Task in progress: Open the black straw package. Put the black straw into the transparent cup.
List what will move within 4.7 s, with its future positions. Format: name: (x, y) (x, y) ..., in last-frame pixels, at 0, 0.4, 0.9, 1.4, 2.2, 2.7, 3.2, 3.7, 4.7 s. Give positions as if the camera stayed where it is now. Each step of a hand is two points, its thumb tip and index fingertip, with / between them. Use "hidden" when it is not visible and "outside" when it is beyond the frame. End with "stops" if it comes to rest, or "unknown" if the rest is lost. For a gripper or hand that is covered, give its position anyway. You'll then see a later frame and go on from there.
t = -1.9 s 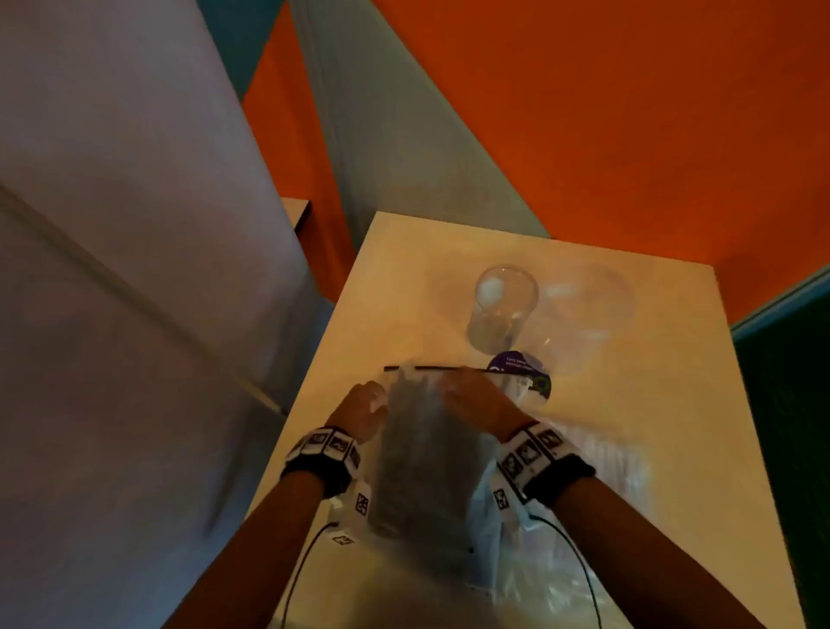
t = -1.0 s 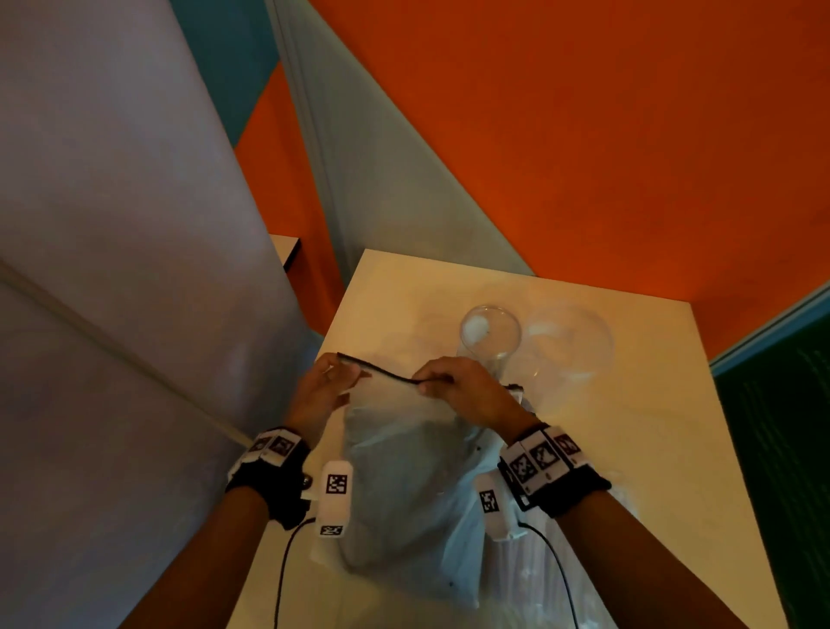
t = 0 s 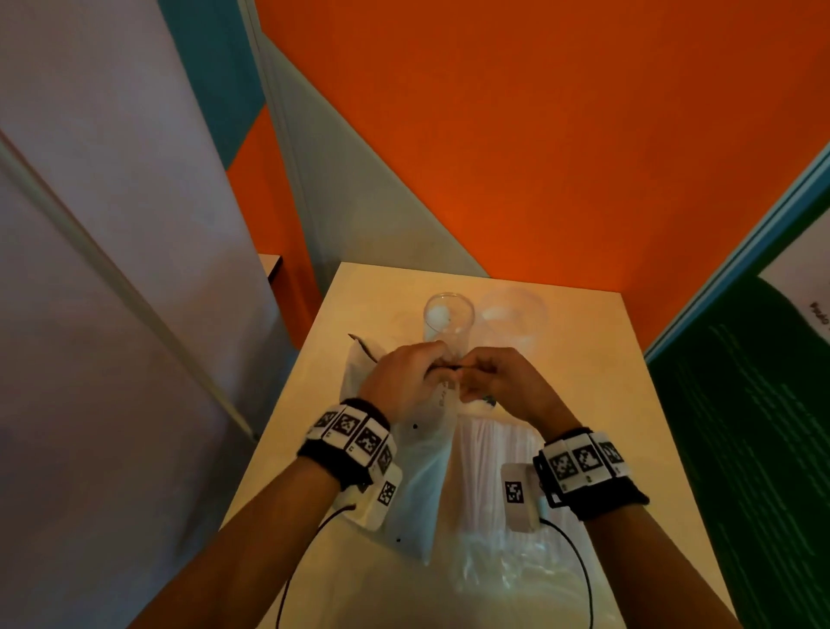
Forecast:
frosted zip bag of black straws: (409, 460) (406, 474) (405, 486) (439, 519) (428, 430) (371, 403) (432, 352) (413, 395) (433, 433)
clear bag of white straws: (508, 503) (508, 503) (508, 503) (508, 503) (508, 503) (512, 498) (426, 551) stops
wide translucent plastic cup: (508, 324) (508, 324) (508, 324) (508, 324) (508, 324) (508, 324) (508, 324) (512, 328) (576, 394)
left hand: (453, 374)/(451, 369) (407, 378)/(412, 376) (392, 348)/(401, 348) (442, 438)/(401, 442) (426, 387)/(443, 387) (414, 408)/(424, 412) (376, 328)/(399, 311) (421, 403)/(453, 372) (484, 451)/(484, 431)
right hand: (457, 373)/(455, 379) (490, 392)/(493, 400) (485, 425)/(474, 394) (455, 450)/(453, 436) (465, 409)/(466, 405) (502, 480)/(517, 449) (461, 424)/(458, 420) (518, 350)/(519, 345) (498, 507)/(480, 471)

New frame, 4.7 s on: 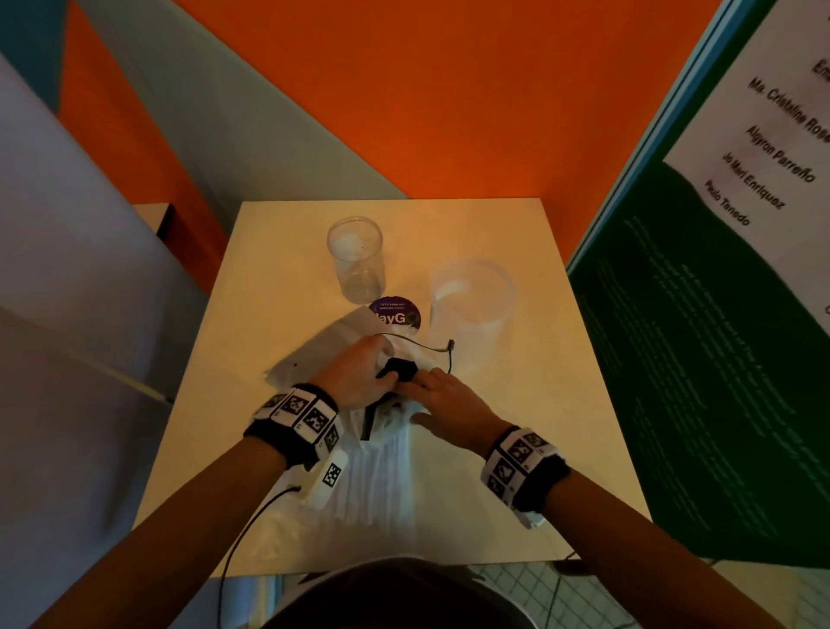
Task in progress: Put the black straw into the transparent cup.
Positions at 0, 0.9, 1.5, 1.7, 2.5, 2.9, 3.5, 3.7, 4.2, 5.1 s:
frosted zip bag of black straws: (340, 363) (361, 366) (358, 364) (362, 364) (362, 358) (362, 359) (364, 363) (363, 363) (366, 364) (336, 328)
wide translucent plastic cup: (469, 309) (469, 309) (469, 309) (469, 309) (469, 309) (469, 309) (469, 309) (469, 309) (508, 334) (509, 332)
bunch of black straws: hidden hidden hidden (432, 389) (455, 334) (480, 296) (501, 284) (496, 286) (526, 321) (526, 321)
left hand: (392, 372)/(392, 352) (419, 391)/(438, 365) (400, 387)/(420, 363) (414, 400)/(439, 362) (437, 353)/(444, 336) (445, 366)/(433, 337) (406, 372)/(428, 362) (400, 374)/(437, 354) (410, 389)/(424, 359) (391, 353)/(412, 328)
right hand: (414, 421)/(394, 392) (413, 402)/(413, 392) (427, 405)/(429, 386) (439, 400)/(440, 388) (424, 353)/(444, 308) (468, 273)/(476, 258) (503, 259)/(523, 234) (482, 298)/(525, 264) (522, 336)/(542, 312) (414, 377)/(393, 341)

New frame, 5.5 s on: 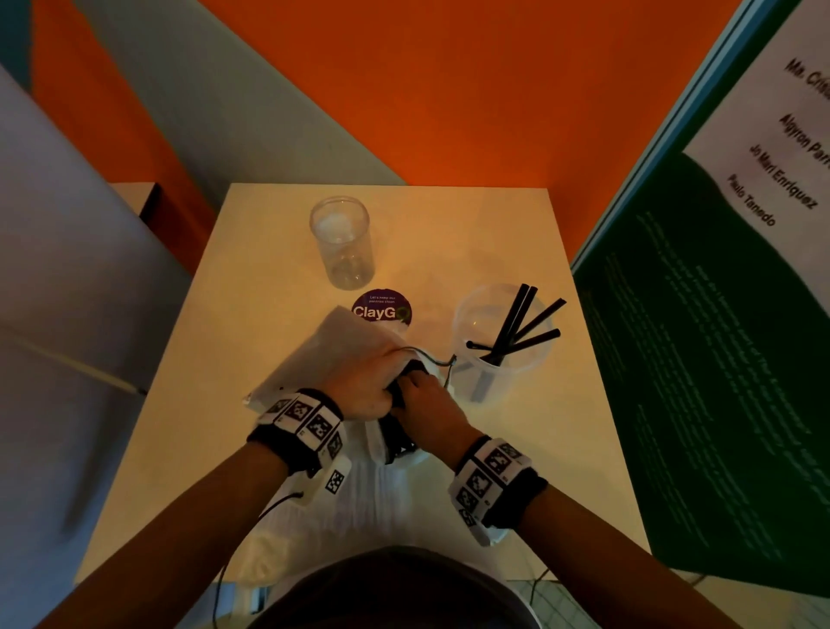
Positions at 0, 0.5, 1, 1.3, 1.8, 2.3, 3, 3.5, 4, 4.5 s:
bunch of black straws: (515, 329) (515, 329) (515, 329) (515, 329) (515, 329) (515, 329) (481, 312) (483, 312) (527, 318) (528, 301)
bunch of black straws: hidden hidden (413, 393) (422, 367) (449, 316) (568, 305) hidden hidden hidden hidden
left hand: (391, 396)/(418, 368) (383, 407)/(418, 370) (420, 419)/(429, 361) (426, 373)/(430, 367) (459, 341)/(462, 303) (481, 373)/(463, 295) (488, 366)/(464, 297) (489, 365)/(465, 298) (486, 369)/(460, 297) (402, 382)/(424, 380)
right hand: (397, 404)/(395, 381) (397, 408)/(409, 376) (423, 403)/(426, 402) (398, 383)/(409, 339) (432, 321)/(430, 304) (575, 280)/(623, 231) (461, 338)/(472, 271) (464, 322)/(459, 303) (534, 281)/(533, 266) (467, 352)/(445, 361)

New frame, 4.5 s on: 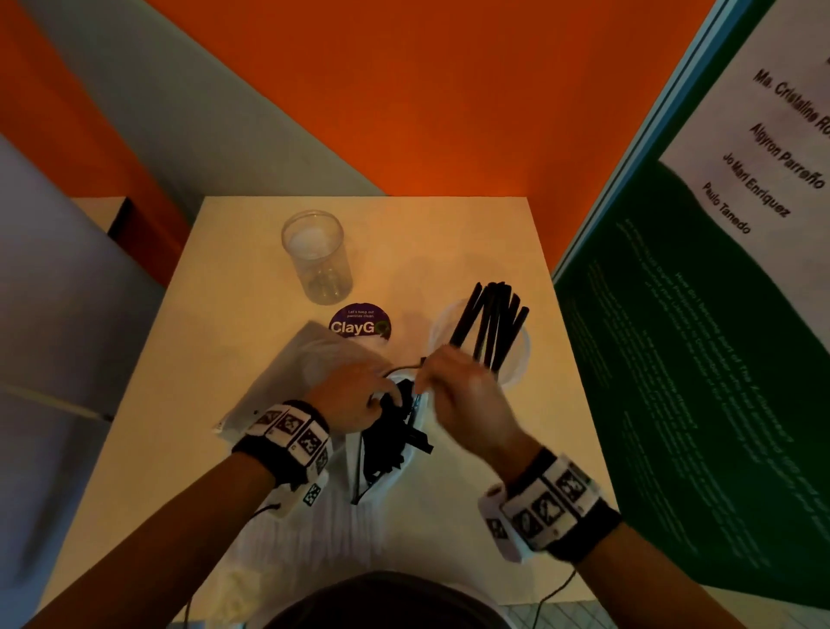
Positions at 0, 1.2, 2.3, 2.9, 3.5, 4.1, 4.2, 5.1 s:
bunch of black straws: (490, 327) (490, 327) (490, 327) (490, 327) (457, 322) (457, 332) (459, 337) (493, 333)
bunch of black straws: hidden (388, 402) (444, 306) (508, 328) hidden hidden hidden hidden
left hand: (378, 402)/(401, 400) (380, 429)/(412, 362) (447, 337)/(452, 311) (471, 396)/(434, 292) (469, 381)/(452, 306) (462, 380)/(448, 309) (464, 381)/(447, 309) (471, 381)/(443, 305)
right hand: (440, 374)/(418, 384) (383, 409)/(385, 403) (420, 312)/(428, 266) (507, 311)/(502, 289) (427, 365)/(426, 285) (438, 392)/(435, 300) (434, 378)/(432, 303) (492, 289)/(497, 279)

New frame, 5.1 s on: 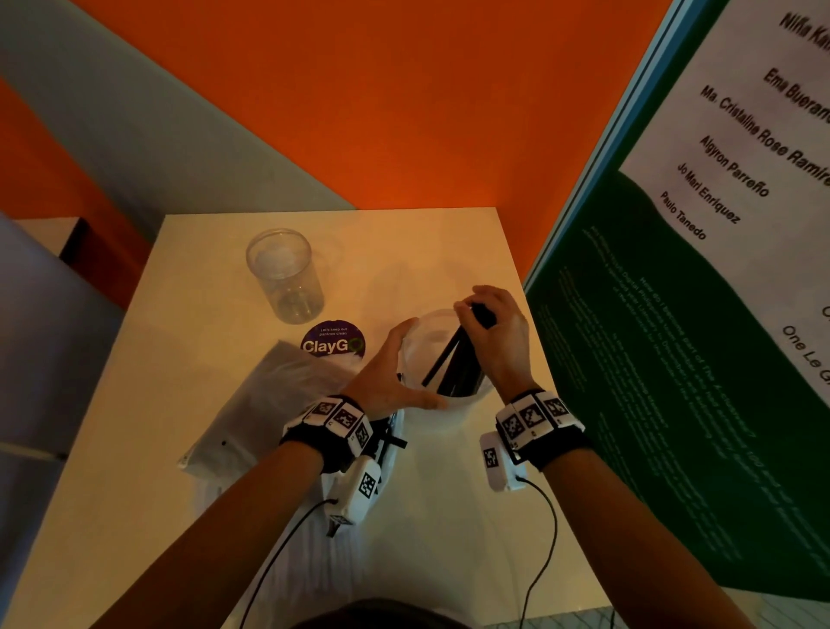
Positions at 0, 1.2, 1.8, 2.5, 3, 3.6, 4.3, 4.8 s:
wide translucent plastic cup: (442, 366) (431, 392) stops
bunch of black straws: (462, 355) (433, 366) stops
bunch of black straws: hidden hidden hidden hidden (370, 426) (405, 394) (449, 304) (533, 319)
left hand: (446, 399)/(416, 321) (360, 403)/(367, 373) (364, 404)/(370, 374) (366, 404)/(372, 377) (369, 436)/(390, 391) (401, 404)/(396, 403) (429, 377)/(406, 315) (414, 404)/(411, 350)
right hand: (463, 304)/(468, 294) (347, 430)/(349, 409) (343, 451)/(343, 408) (349, 446)/(348, 429) (398, 440)/(402, 448) (385, 335)/(376, 336) (446, 277)/(463, 239) (534, 290)/(592, 255)

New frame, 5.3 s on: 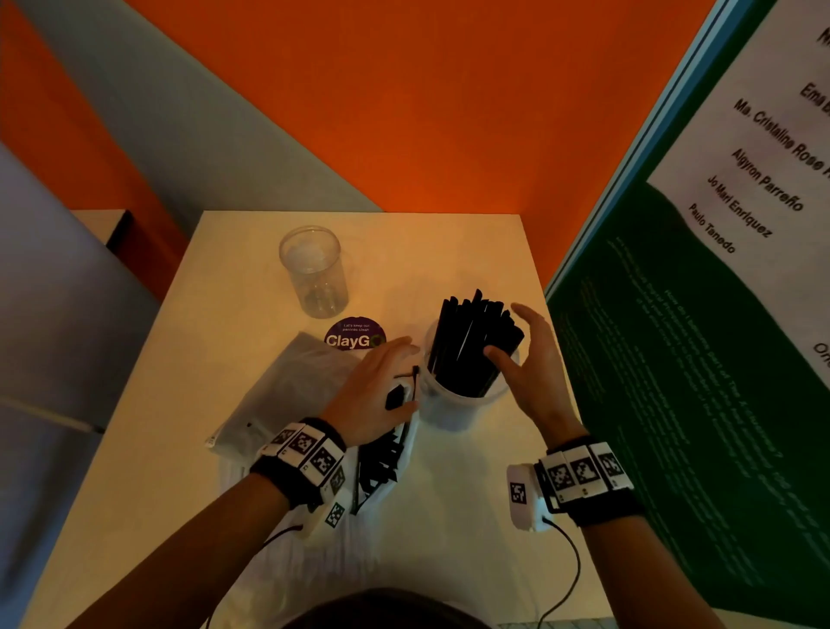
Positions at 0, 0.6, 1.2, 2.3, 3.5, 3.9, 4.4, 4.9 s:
bunch of black straws: (472, 345) (472, 345) (472, 345) (472, 345) (472, 345) (474, 332) (470, 330) (474, 315)
left hand: (418, 399)/(415, 347) (383, 392)/(388, 360) (373, 405)/(379, 388) (426, 412)/(420, 407) (465, 371)/(426, 286) (471, 377)/(476, 293) (476, 341)/(450, 277) (422, 345)/(400, 295)
right hand: (490, 348)/(508, 310) (357, 452)/(361, 420) (367, 434)/(368, 419) (386, 404)/(405, 374) (485, 333)/(519, 299) (456, 351)/(486, 301) (472, 324)/(489, 297) (450, 345)/(434, 345)

